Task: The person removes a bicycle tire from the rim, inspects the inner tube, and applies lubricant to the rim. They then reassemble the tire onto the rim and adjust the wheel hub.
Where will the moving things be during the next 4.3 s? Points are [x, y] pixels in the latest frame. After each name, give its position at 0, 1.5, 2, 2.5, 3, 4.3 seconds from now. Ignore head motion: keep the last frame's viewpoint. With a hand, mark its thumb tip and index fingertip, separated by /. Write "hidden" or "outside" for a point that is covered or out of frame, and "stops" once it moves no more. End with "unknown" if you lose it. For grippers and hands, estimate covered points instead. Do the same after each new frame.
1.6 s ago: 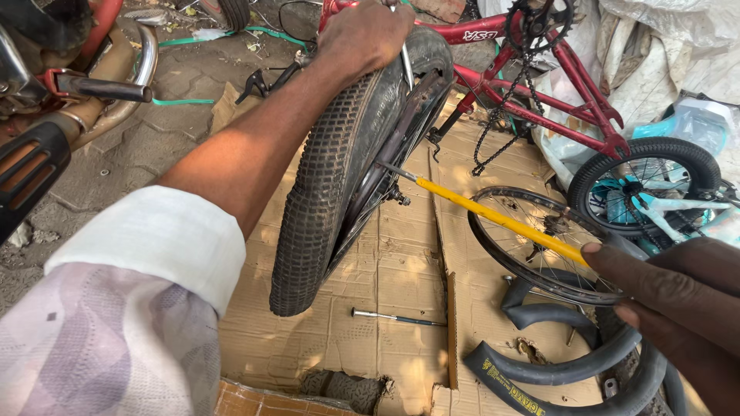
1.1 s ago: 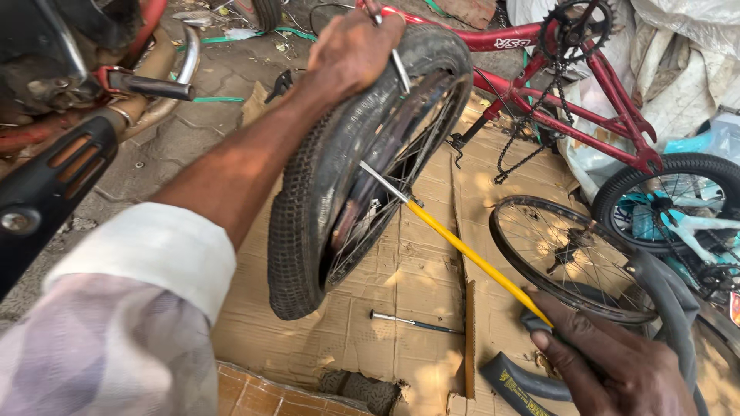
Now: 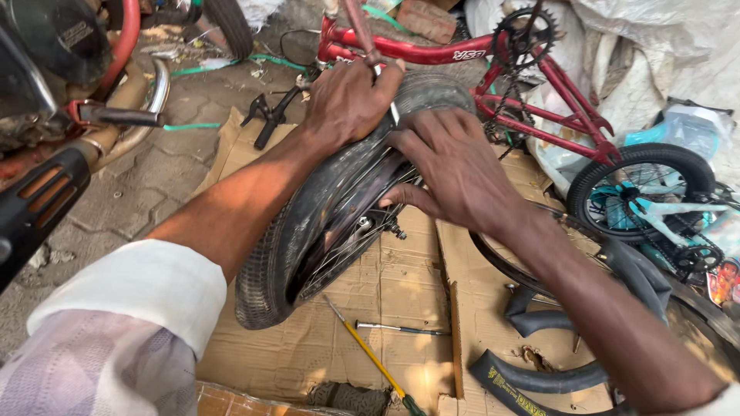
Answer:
black knobby bicycle tire: [341, 196] [404, 181] [404, 210] [333, 164] [397, 198] [355, 305]
spoked bicycle wheel rim: [364, 214] [372, 235] [392, 273] [374, 329] [325, 344] [333, 332]
metal tire lever with reddish handle: [375, 60] [448, 147] [452, 194] [351, 129] [482, 194] [234, 230]
left hand: [394, 77]/[386, 75] [465, 129]/[430, 119] [463, 202]/[447, 165] [444, 138]/[428, 115] [480, 202]/[446, 188] [243, 266]/[222, 254]
right hand: [383, 206]/[398, 135] [393, 223]/[407, 204] [433, 302]/[444, 297] [413, 399]/[446, 393] outside [468, 351]/[484, 341]

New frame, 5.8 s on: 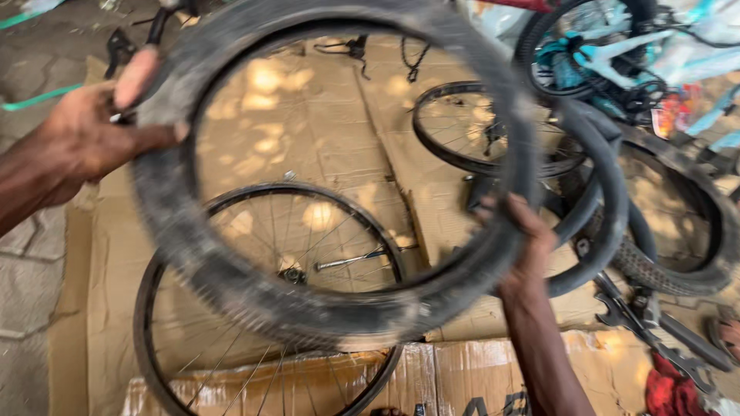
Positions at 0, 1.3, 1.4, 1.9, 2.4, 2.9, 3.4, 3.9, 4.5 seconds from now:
black knobby bicycle tire: [338, 162] [561, 232] stops
spoked bicycle wheel rim: [275, 303] [275, 303] [275, 303] [259, 323] [206, 235] [249, 197] [240, 174] [256, 163] [227, 160]
yellow screwdriver with green handle: [308, 330] [308, 330] [308, 330] [308, 330] [308, 330] [326, 324] [454, 218] [438, 244] [405, 297]
metal tire lever with reddish handle: [133, 92] [333, 239] [411, 240] [395, 386] stops
thin rim tape strip: hidden hidden hidden hidden hidden [228, 209] [246, 180] [288, 176] [282, 154]
left hand: [175, 115]/[151, 124] [312, 228]/[292, 199] [264, 251]/[276, 227] outside/[352, 384] [262, 243]/[280, 204] [255, 81]/[264, 111] [200, 44]/[208, 38] [199, 16]/[174, 4] [183, 55]/[106, 41]
right hand: [519, 203]/[508, 194] [365, 260]/[367, 246] [441, 244]/[442, 242] [445, 289]/[450, 273] [385, 296]/[381, 285] [366, 326]/[365, 316] [449, 254]/[448, 239] [371, 247]/[372, 234] [321, 225]/[315, 192]

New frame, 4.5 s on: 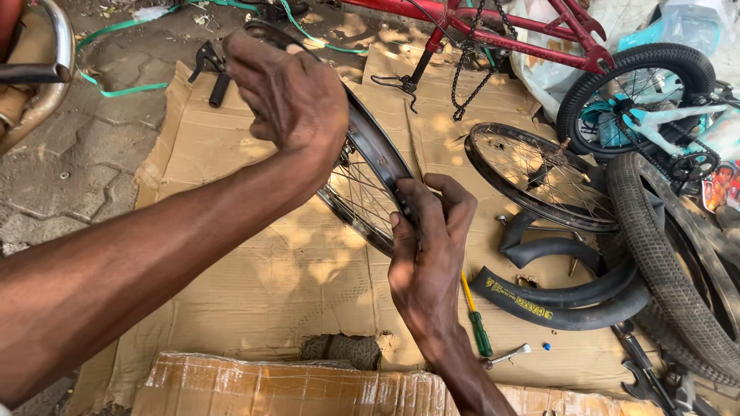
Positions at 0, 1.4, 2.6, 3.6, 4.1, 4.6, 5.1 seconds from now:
spoked bicycle wheel rim: [341, 144] [342, 146] [357, 141] [361, 138] [371, 138] [369, 139] [372, 145]
thin rim tape strip: [376, 150] [421, 172] [437, 169] [448, 188] [449, 196] [440, 186] [429, 200]
left hand: [307, 56]/[252, 37] [433, 82]/[378, 126] [402, 144]/[428, 141] [437, 195]/[457, 152] [426, 183]/[438, 169] [439, 192]/[436, 162] [450, 131]/[434, 129]
right hand: [400, 219]/[404, 186] [440, 207]/[456, 203] [453, 198]/[452, 179] [461, 203]/[470, 196] [466, 208]/[466, 206] [454, 202]/[453, 188] [423, 215]/[430, 213]

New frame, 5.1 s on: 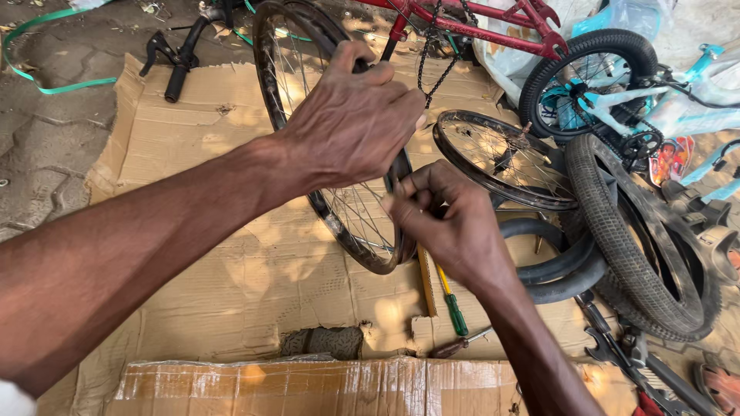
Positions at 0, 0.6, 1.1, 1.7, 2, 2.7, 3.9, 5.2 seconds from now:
spoked bicycle wheel rim: [335, 136] [350, 139] [342, 131] [344, 136] [350, 136] [351, 144] [279, 148] [258, 133]
thin rim tape strip: [397, 191] [425, 199] [412, 189] [417, 186] [413, 196] [422, 197] [398, 141] [375, 110]
left hand: [414, 120]/[398, 118] [441, 132]/[425, 129] [432, 118]/[416, 111] [440, 124]/[422, 118] [438, 131]/[418, 130] [440, 130]/[421, 129] [398, 124]/[339, 139] [351, 71]/[295, 93]
right hand: [391, 206]/[399, 203] [438, 199]/[444, 205] [425, 202]/[426, 184] [428, 194]/[421, 198] [422, 208]/[418, 216] [430, 202]/[429, 200] [400, 150]/[426, 163] [387, 132]/[396, 119]

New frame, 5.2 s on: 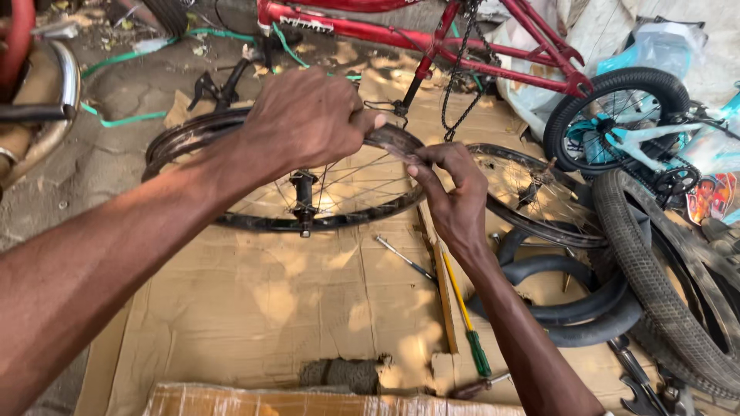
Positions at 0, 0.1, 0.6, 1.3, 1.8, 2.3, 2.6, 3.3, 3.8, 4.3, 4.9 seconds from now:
spoked bicycle wheel rim: [291, 171] [295, 170] [293, 161] [296, 161] [290, 163] [290, 167] [290, 172] [289, 177] [292, 183] [286, 184] [294, 215]
thin rim tape strip: [399, 150] [402, 155] [400, 146] [410, 162] [405, 159] [400, 165] [405, 168] [417, 152] [394, 155] [372, 142] [357, 131]
left hand: [377, 116]/[327, 136] [380, 121]/[320, 137] [371, 111]/[314, 125] [356, 111]/[324, 115] [364, 112]/[336, 114] [361, 113]/[309, 126] [359, 106]/[303, 131] [374, 117]/[333, 143] [369, 123]/[329, 148] [367, 118]/[330, 154] [363, 118]/[338, 159]
right hand: [410, 170]/[418, 159] [411, 172]/[417, 164] [402, 160]/[425, 168] [405, 189]/[419, 183] [410, 176]/[422, 179] [405, 180]/[417, 178] [404, 176]/[415, 178] [411, 166]/[419, 165] [389, 171]/[400, 167] [381, 151]/[390, 154] [366, 145]/[390, 149]

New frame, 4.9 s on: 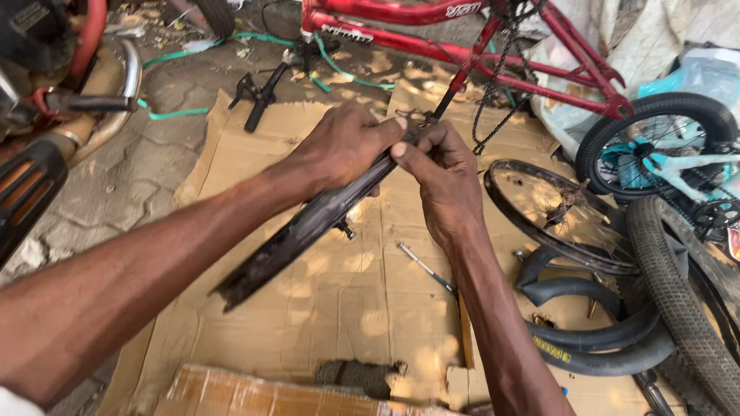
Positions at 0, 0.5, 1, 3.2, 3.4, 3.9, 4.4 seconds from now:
spoked bicycle wheel rim: [324, 214] [323, 197] [277, 156] [316, 187] [316, 184] [304, 199] [322, 225]
thin rim tape strip: [407, 139] [388, 168] [348, 274] [582, 367] [576, 331] stops
left hand: [398, 124]/[370, 163] [387, 97]/[364, 120] [298, 26]/[303, 50] [346, 77]/[345, 84] [351, 80]/[351, 85] [334, 110]/[326, 114] [355, 126]/[349, 128]
right hand: [399, 151]/[422, 157] [333, 236]/[351, 215] [399, 293]/[390, 292] [598, 307]/[612, 293] [457, 267]/[457, 252] [341, 200]/[340, 190] [359, 237]/[359, 218]

